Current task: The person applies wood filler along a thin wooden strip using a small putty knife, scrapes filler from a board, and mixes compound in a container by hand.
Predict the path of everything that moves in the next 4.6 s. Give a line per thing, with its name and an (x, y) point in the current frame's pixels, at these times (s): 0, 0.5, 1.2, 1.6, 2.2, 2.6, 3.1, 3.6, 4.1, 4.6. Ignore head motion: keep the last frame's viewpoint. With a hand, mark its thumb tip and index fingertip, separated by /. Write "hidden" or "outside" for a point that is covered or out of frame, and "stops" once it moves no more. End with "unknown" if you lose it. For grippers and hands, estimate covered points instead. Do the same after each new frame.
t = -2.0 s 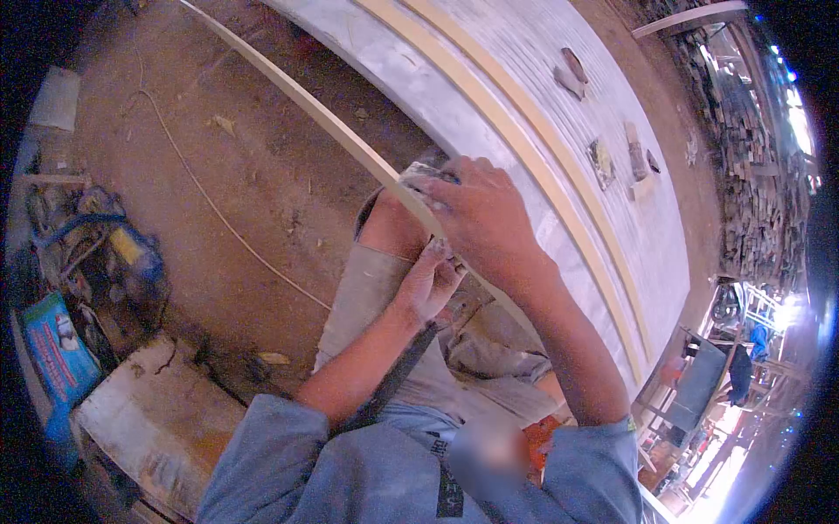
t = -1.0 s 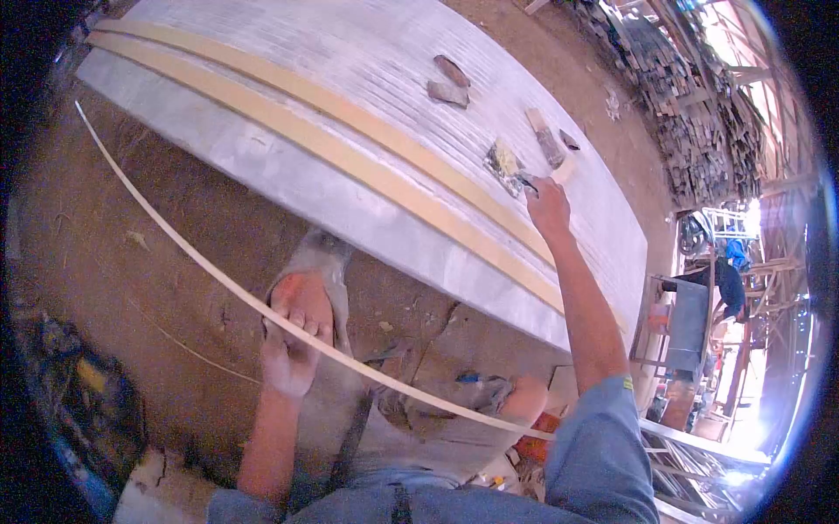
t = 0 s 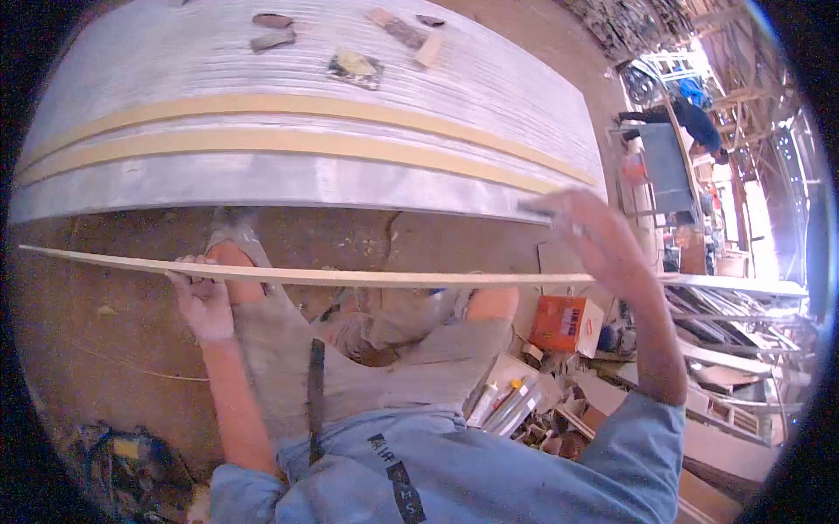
thin wooden strip: (304, 276) (360, 287) (405, 291) (406, 291) (413, 295) (405, 296) (404, 296) (403, 297) (400, 296) (395, 294)
small putty knife: (540, 208) (633, 272) (660, 306) (648, 313) (608, 306) (600, 306) (600, 320) (600, 307) (579, 306) (631, 305)
left hand: (172, 276)/(184, 262) (199, 282)/(211, 272) (200, 279)/(212, 272) (198, 278)/(210, 271) (199, 289)/(211, 276) (196, 282)/(205, 273) (194, 284)/(206, 273) (195, 288)/(207, 274) (189, 281)/(206, 273) (187, 281)/(198, 269)
right hand: (559, 227)/(540, 204) (645, 281)/(637, 267) (670, 313)/(662, 305) (655, 319)/(652, 310) (605, 316)/(612, 305) (597, 315)/(602, 305) (606, 327)/(605, 325) (601, 310)/(604, 302) (578, 311)/(581, 302) (628, 313)/(636, 300)

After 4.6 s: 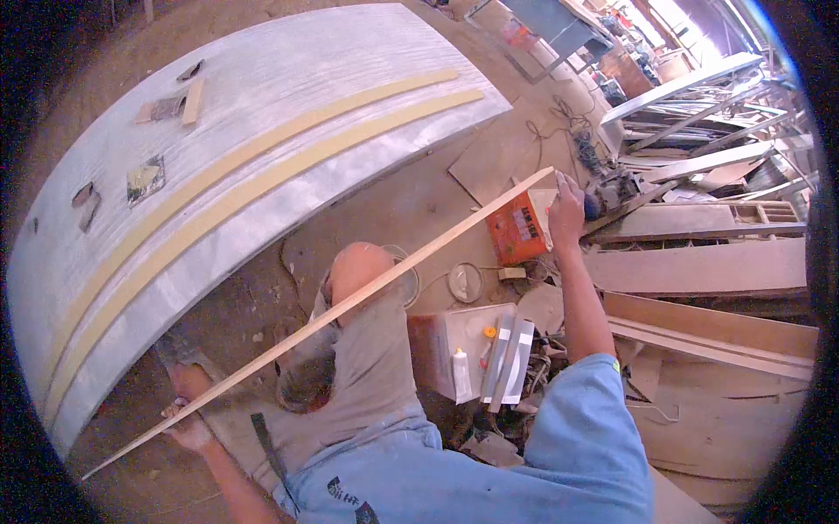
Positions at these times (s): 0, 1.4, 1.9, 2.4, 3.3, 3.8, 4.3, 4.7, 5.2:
small putty knife: (558, 181) (541, 186) (555, 176) (547, 180) (509, 194) (535, 186) (509, 207) (533, 186) (509, 202)
right hand: (562, 191)/(562, 171) (546, 196)/(542, 181) (558, 185)/(556, 169) (548, 191)/(546, 175) (511, 209)/(511, 189) (539, 194)/(536, 179) (516, 214)/(513, 198) (537, 196)/(533, 180) (512, 211)/(512, 193)

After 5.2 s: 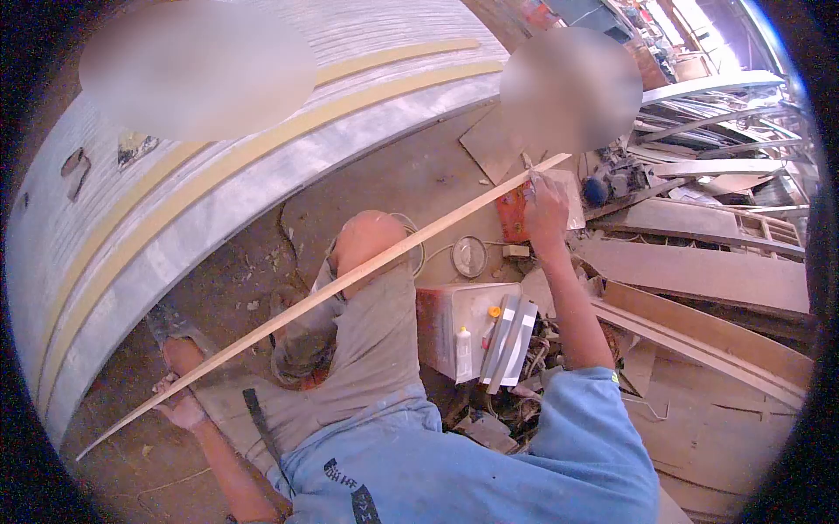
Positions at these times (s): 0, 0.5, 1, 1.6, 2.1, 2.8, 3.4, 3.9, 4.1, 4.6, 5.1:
thin wooden strip: (325, 293) (324, 290) (323, 292) (320, 295) (317, 294) (316, 294) (316, 296) (295, 310) (282, 318) (277, 321) (275, 322)
small putty knife: (532, 181) (496, 201) (468, 213) (493, 206) (425, 240) (424, 232) (466, 225) (421, 249) (389, 252) (329, 289) (317, 291)
right hand: (534, 191)/(536, 172) (499, 216)/(501, 193) (482, 228)/(471, 202) (498, 219)/(494, 195) (436, 264)/(431, 234) (445, 251)/(434, 221) (468, 242)/(467, 212) (438, 259)/(436, 237) (413, 256)/(402, 241) (360, 294)/(334, 283) (346, 309)/(323, 302)

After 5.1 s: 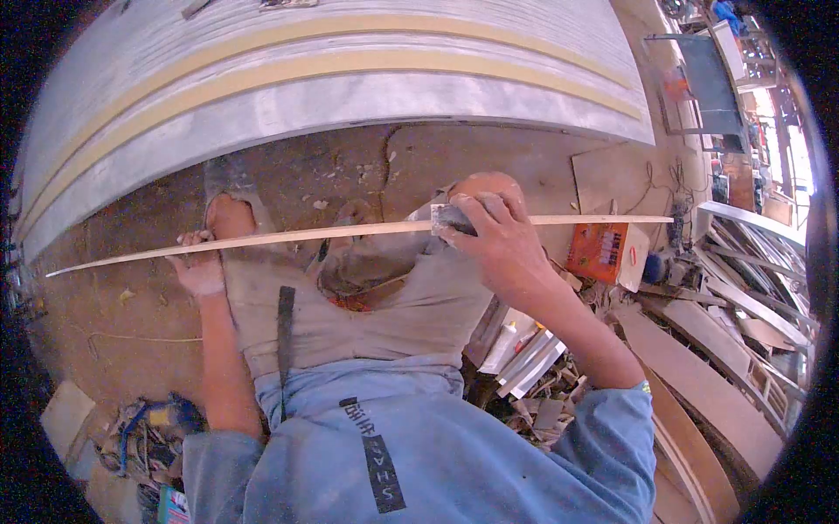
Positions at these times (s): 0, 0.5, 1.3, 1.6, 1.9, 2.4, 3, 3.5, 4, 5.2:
thin wooden strip: (347, 231) (360, 230) (372, 227) (366, 229) (366, 228) (370, 229) (358, 223) (317, 215) (322, 175) (302, 172)
small putty knife: (450, 219) (508, 221) (582, 216) (552, 217) (505, 218) (528, 220) (598, 212) (574, 205) (575, 202) (618, 238)
left hand: (165, 255)/(181, 239) (169, 252)/(183, 239) (168, 253)/(184, 238) (168, 253)/(182, 240) (168, 252)/(183, 236) (168, 252)/(185, 235) (170, 250)/(184, 235) (160, 235)/(165, 233) (172, 209)/(178, 207) (234, 187)/(237, 186)
right hand: (470, 250)/(450, 232) (530, 251)/(509, 232) (595, 246)/(579, 223) (567, 249)/(553, 218) (529, 244)/(506, 225) (553, 254)/(528, 232) (607, 234)/(596, 217) (584, 230)/(575, 202) (591, 228)/(585, 198) (624, 271)/(627, 242)

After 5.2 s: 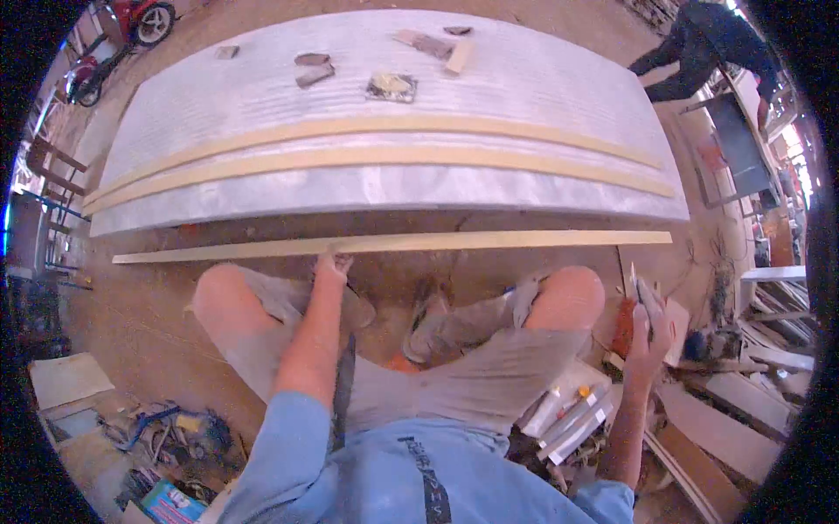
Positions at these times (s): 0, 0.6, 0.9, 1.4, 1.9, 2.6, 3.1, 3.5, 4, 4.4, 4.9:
thin wooden strip: (387, 242) (325, 235) stops
thin wooden strip: (367, 156) (367, 156) (400, 151) (318, 162) (312, 160) (401, 162) (392, 199) (345, 240) (294, 266) (280, 252) (281, 248)
small putty knife: (636, 286) (619, 260) (622, 285) (617, 278) (611, 288) (608, 294) (585, 228) (516, 226) (405, 292) (410, 110) (401, 78)
left hand: (327, 242)/(329, 242) (405, 173)/(401, 157) (382, 157)/(383, 142) (372, 166)/(370, 166) (367, 165)/(360, 162) (355, 166)/(359, 156) (287, 207)/(299, 180) (262, 237)/(266, 212) (224, 237)/(240, 226) (234, 234)/(255, 227) (237, 222)/(257, 220)
right hand: (642, 311)/(643, 288) (624, 281)/(622, 260) (627, 308)/(628, 286) (622, 310)/(620, 289) (617, 305)/(612, 284) (614, 312)/(614, 291) (588, 246)/(592, 218) (532, 248)/(527, 224) (422, 309)/(416, 288) (412, 117)/(413, 106) (406, 82)/(405, 81)

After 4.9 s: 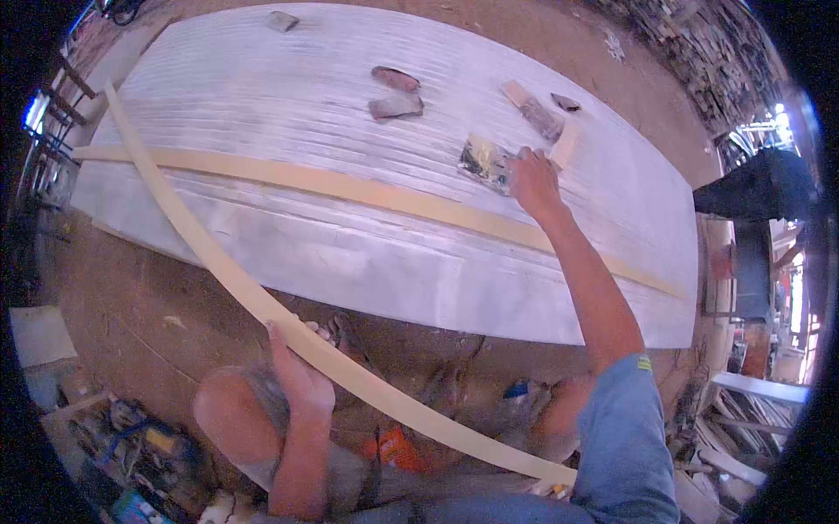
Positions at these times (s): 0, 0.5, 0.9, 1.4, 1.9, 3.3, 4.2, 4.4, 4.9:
thin wooden strip: (321, 356) (326, 362) (345, 376) (387, 405) stops
small putty knife: (509, 162) (529, 236) (519, 322) (572, 314) (575, 303) (549, 394) (530, 400) (545, 418) (560, 428)
small square filler board: (486, 162) (486, 162) (486, 162) (486, 162) (497, 162) (520, 393) (514, 386) (491, 355) (460, 322)
left hand: (270, 327)/(296, 322) (270, 336)/(291, 327) (288, 336)/(295, 328) (486, 198)/(453, 165) (498, 180)/(470, 157) (505, 419)/(514, 375) (503, 409)/(508, 359) (472, 368)/(479, 342) (408, 319)/(356, 280)
right hand: (514, 172)/(512, 167) (546, 223)/(525, 233) (528, 327)/(518, 322) (577, 319)/(569, 308) (579, 309)/(573, 299) (550, 418)/(551, 398) (535, 420)/(531, 401) (540, 423)/(542, 405) (569, 441)/(564, 422)

